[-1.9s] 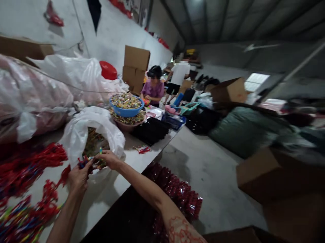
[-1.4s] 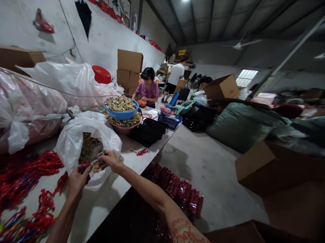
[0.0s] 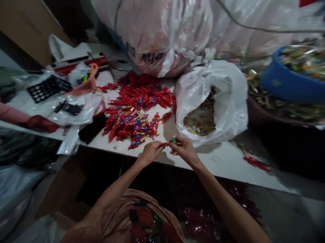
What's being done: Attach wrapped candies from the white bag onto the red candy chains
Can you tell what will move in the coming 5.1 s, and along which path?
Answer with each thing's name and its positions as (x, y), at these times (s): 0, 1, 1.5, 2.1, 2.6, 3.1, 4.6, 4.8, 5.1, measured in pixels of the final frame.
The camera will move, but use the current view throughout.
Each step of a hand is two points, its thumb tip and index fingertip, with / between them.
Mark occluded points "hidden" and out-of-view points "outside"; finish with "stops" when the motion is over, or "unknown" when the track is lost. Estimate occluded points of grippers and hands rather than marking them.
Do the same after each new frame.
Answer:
black keypad mobile phone: (70, 108) (70, 108) (72, 107) (80, 113) (79, 114) (82, 113) (76, 110) (73, 105) (58, 85)
handful of wrapped candies: (175, 142) (173, 134) stops
left hand: (163, 147)/(166, 148) (71, 105)/(68, 106) (74, 113)/(72, 107) (88, 113)/(87, 114) (91, 118)/(85, 110) (94, 117)/(89, 110) (93, 114)/(86, 108) (88, 110)/(82, 105) (69, 89)/(63, 87)
right hand: (168, 142)/(170, 142) (168, 131)/(169, 133) stops

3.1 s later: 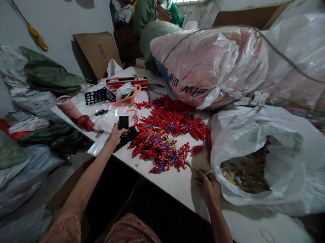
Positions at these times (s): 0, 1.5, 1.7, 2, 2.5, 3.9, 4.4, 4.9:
black keypad mobile phone: (123, 126) (124, 124) (122, 119) (114, 99) (118, 107) (135, 125) stops
handful of wrapped candies: (207, 175) (207, 176) (207, 176) (209, 176) (208, 176) (212, 190) (206, 190) (203, 200)
red and blue plastic candy chain piece: hidden hidden hidden hidden hidden (192, 148) (189, 200) (187, 200)
left hand: (129, 130)/(125, 122) (129, 128)/(124, 121) (126, 122)/(122, 117) (116, 101)/(113, 98) (116, 103)/(116, 104) (190, 150)/(189, 148) (202, 204)/(193, 197) (197, 210)/(187, 207)
right hand: (200, 171)/(199, 170) (201, 171)/(199, 170) (202, 171)/(200, 170) (202, 171)/(200, 171) (202, 171)/(200, 172) (204, 185)/(203, 188) (203, 185)/(202, 181) (199, 195)/(198, 192)

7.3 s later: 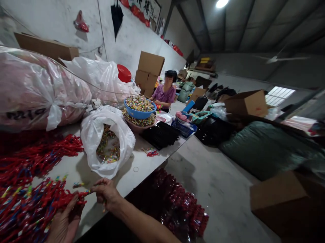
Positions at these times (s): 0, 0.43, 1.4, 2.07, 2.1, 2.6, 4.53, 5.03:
handful of wrapped candies: (101, 197) (104, 198) (94, 196) (78, 182) (79, 183) (87, 178) hidden (90, 182)
heap of red chains with candies: (30, 209) (30, 209) (30, 209) outside outside outside outside outside
left hand: (80, 197)/(77, 193) (82, 195)/(79, 191) (76, 191)/(71, 195) (14, 202)/outside (6, 205)/outside (60, 199)/(64, 183) (62, 166)/(53, 168) (47, 188)/(34, 189)
right hand: (88, 189)/(97, 183) (91, 191)/(99, 186) (82, 187)/(88, 188) (67, 182)/(69, 179) (70, 181)/(72, 179) (85, 179)/(85, 179) (89, 190)/(89, 185) (82, 182)/(82, 182)

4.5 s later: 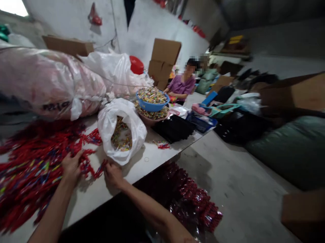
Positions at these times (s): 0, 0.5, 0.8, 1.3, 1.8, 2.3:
handful of wrapped candies: hidden (106, 165) (106, 173) (103, 177) (98, 181) (72, 177)
heap of red chains with candies: (36, 182) (27, 182) stops
red and blue plastic candy chain piece: hidden (85, 187) (86, 184) (85, 182) (82, 183) (55, 180)
left hand: (85, 150)/(79, 151) (75, 165)/(66, 164) (81, 174)/(75, 174) (82, 175)/(77, 175) (80, 174)/(74, 176) (46, 174)/(38, 179)
right hand: (106, 172)/(106, 168) (100, 164)/(101, 164) (95, 168)/(97, 170) (93, 173)/(94, 172) (86, 175)/(91, 174) (58, 171)/(65, 170)

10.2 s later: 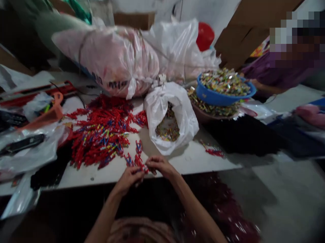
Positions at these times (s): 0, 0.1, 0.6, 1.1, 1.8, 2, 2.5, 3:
red and blue plastic candy chain piece: (142, 171) (142, 172) (141, 176) (117, 153) (112, 165) stops
red and blue plastic candy chain piece: (129, 161) (129, 161) (129, 161) (129, 161) (129, 158) (137, 160) (139, 164) (137, 165)
small wrapped candy stick: hidden hidden hidden hidden (162, 133) (150, 150) (143, 159) (140, 159)
left hand: (147, 172)/(143, 180) (145, 173)/(143, 179) (143, 179)/(143, 184) (119, 157)/(116, 151) (134, 160)/(129, 155) (140, 164)/(136, 160) (140, 165)/(136, 166) (138, 168)/(136, 169)
right hand: (147, 164)/(148, 166) (145, 165)/(146, 167) (144, 171)/(143, 171) (136, 161)/(138, 156) (159, 133)/(161, 129) (150, 146)/(152, 144) (143, 159)/(143, 156) (140, 158)/(141, 157)

